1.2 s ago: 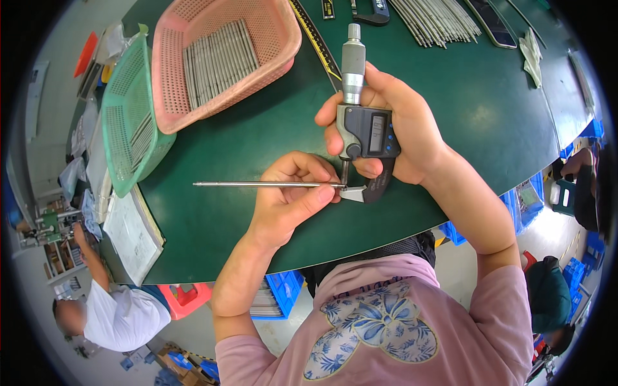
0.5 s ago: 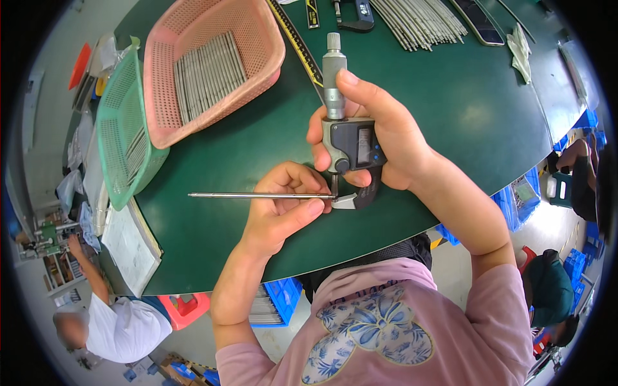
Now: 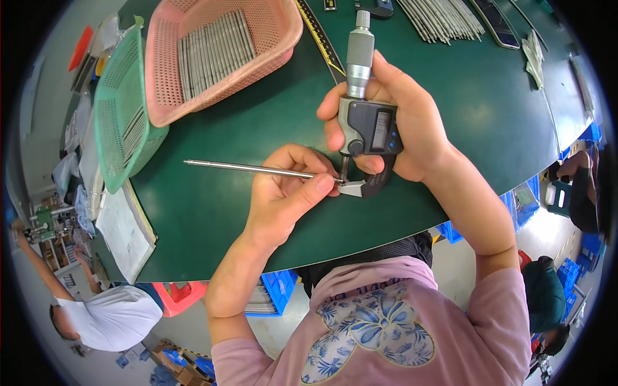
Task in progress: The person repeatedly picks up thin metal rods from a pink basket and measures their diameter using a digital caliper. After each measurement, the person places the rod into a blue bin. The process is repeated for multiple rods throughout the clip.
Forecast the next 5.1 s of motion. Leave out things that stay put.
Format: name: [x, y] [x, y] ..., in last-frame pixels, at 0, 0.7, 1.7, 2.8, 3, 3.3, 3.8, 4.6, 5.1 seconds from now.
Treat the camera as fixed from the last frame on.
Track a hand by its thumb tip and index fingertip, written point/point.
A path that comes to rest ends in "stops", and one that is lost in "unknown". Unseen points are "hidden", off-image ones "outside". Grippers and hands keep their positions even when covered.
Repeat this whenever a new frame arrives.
left hand: [329, 180]/[322, 168] [307, 172]/[320, 167] [279, 152]/[323, 165] [285, 152]/[323, 167] [303, 164]/[322, 168] [323, 174]/[320, 169] [328, 182]/[317, 169] [332, 188]/[322, 171] [325, 173]/[322, 168]
right hand: [378, 51]/[330, 113] [375, 50]/[331, 117] [389, 50]/[337, 106] [394, 46]/[338, 107] [391, 47]/[335, 110] [386, 45]/[331, 114] [380, 54]/[329, 110] [375, 51]/[332, 115] [374, 49]/[333, 115]

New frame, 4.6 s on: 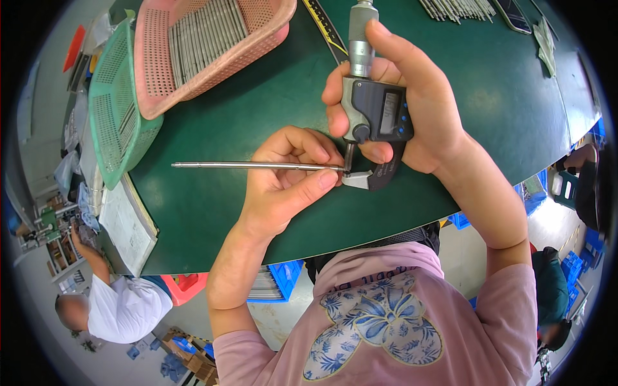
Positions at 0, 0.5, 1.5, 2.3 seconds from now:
thin metal rod: [260, 165] [261, 161] [265, 166] [267, 177]
left hand: [334, 177]/[322, 158] [326, 161]/[323, 155] [326, 169]/[323, 158] [330, 185]/[323, 159]
right hand: [379, 25]/[332, 96] [378, 22]/[333, 96] [379, 20]/[334, 102] [370, 25]/[332, 110]

